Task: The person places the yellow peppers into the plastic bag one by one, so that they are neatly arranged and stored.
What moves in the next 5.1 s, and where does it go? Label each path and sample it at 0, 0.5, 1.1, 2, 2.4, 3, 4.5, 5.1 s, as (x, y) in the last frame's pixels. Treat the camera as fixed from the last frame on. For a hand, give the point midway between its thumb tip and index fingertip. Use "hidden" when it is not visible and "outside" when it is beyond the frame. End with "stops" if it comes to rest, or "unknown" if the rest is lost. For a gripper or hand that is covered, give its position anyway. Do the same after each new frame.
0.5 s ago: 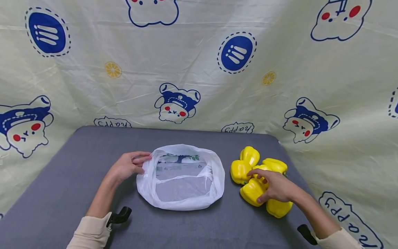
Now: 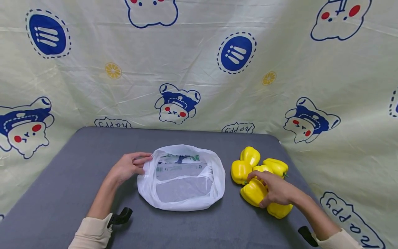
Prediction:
yellow bell pepper: (254, 193) (254, 193) (253, 193) (251, 180) (239, 170) (217, 154) (173, 158) (167, 163)
right hand: (259, 192) (257, 193) (256, 193) (254, 179) (244, 167) (222, 152) (177, 156) (171, 161)

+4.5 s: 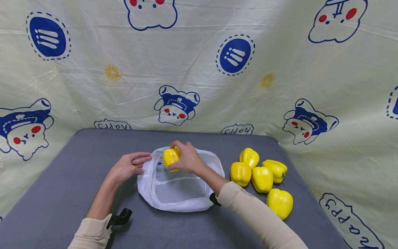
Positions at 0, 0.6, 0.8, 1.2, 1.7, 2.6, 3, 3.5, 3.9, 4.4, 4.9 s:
yellow bell pepper: (172, 159) (166, 165) stops
right hand: (176, 158) (171, 163) (171, 163) (172, 163) (174, 163) (174, 162) (179, 157) (195, 152) (211, 153) (232, 157) (244, 165)

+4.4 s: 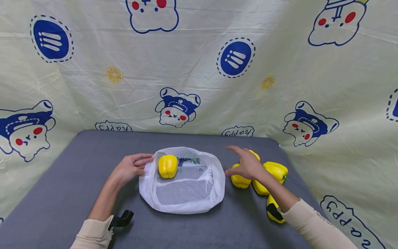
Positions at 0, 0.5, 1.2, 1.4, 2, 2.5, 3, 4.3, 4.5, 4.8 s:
yellow bell pepper: (241, 177) (241, 177) (241, 175) (241, 175) (241, 175) (241, 175) (240, 175) (231, 156) (227, 154) (220, 152)
right hand: (233, 159) (245, 166) (246, 173) (246, 173) (246, 173) (246, 173) (245, 173) (237, 154) (233, 152) (227, 150)

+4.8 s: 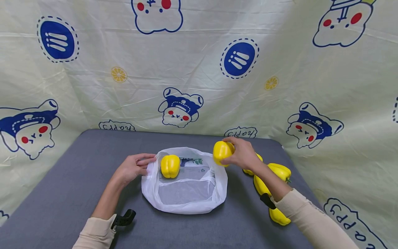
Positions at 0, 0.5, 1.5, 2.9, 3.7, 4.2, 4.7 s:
yellow bell pepper: (223, 153) (211, 153) (191, 163) (189, 167) stops
right hand: (229, 151) (217, 151) (197, 161) (194, 165) (195, 165) (203, 161) (223, 158)

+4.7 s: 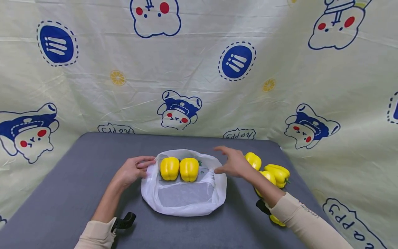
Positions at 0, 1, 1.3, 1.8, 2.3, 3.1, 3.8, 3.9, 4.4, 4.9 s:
yellow bell pepper: (277, 219) (277, 219) (277, 219) (277, 219) (283, 207) (282, 204) (284, 184) (282, 180) (264, 168) (249, 162)
right hand: (222, 160) (266, 184) (278, 192) (283, 203) (285, 205) (286, 204) (288, 182) (285, 180) (268, 169) (255, 162)

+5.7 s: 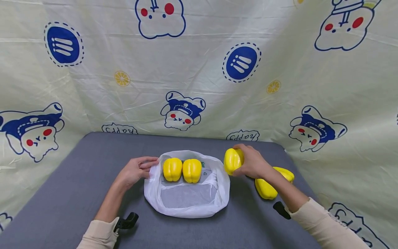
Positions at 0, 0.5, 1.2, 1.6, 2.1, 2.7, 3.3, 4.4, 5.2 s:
yellow bell pepper: (234, 161) (218, 161) (210, 168) (210, 170) (210, 172) stops
right hand: (239, 160) (224, 159) (216, 167) (216, 170) (216, 172) (215, 173) (215, 173) (216, 170) (236, 163)

